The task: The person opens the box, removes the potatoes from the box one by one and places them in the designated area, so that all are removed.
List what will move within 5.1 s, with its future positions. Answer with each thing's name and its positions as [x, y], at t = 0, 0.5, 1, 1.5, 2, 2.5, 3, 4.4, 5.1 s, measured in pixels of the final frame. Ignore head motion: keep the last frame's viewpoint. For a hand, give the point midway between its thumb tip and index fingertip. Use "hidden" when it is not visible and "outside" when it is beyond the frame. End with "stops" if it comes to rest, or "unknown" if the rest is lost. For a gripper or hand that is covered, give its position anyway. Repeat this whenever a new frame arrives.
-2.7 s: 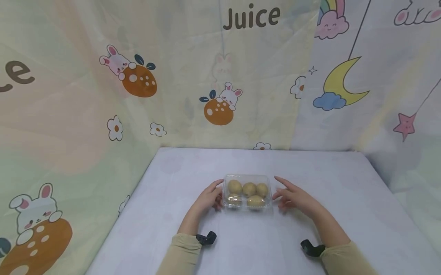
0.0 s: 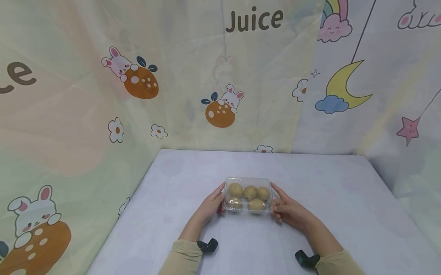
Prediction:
clear plastic box with hinged lid: [248, 195] [248, 195] [249, 194] [249, 193] [248, 190] [248, 186] [247, 182] stops
right hand: [274, 197] [274, 197] [275, 190] [272, 191] [271, 184] [271, 174] [269, 166] stops

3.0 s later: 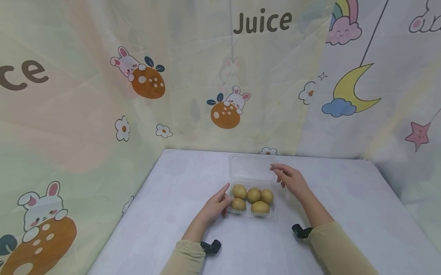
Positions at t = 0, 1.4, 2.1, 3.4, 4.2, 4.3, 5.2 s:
right hand: [274, 169] [277, 163] [275, 166] [274, 174] [271, 181] [269, 186] [267, 195]

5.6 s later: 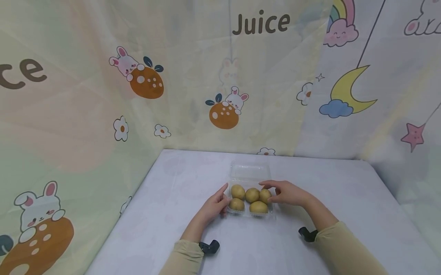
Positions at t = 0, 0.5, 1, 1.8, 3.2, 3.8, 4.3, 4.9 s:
small yellow potato: [265, 196] [267, 192] [272, 188] [275, 186] [301, 187] stops
right hand: [265, 194] [268, 190] [273, 188] [278, 189] [305, 187] stops

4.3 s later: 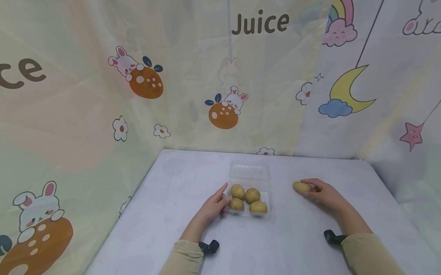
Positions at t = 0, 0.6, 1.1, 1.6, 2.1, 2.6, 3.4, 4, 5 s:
right hand: [305, 188] [305, 188] [305, 188] [303, 183] [284, 182] [267, 187] [257, 189] stops

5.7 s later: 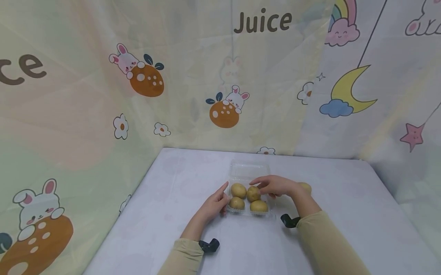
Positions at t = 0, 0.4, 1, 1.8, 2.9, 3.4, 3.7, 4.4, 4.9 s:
small yellow potato: [254, 193] [254, 194] [254, 193] [267, 183] [318, 184] [320, 188] stops
right hand: [255, 191] [254, 193] [255, 193] [269, 185] [324, 185] stops

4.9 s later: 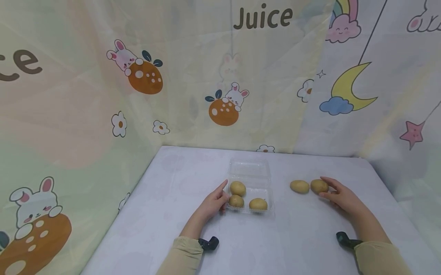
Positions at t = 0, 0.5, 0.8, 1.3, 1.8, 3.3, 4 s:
right hand: [323, 186] [322, 182] [316, 178] [295, 178] [278, 184] [260, 203] [260, 205]

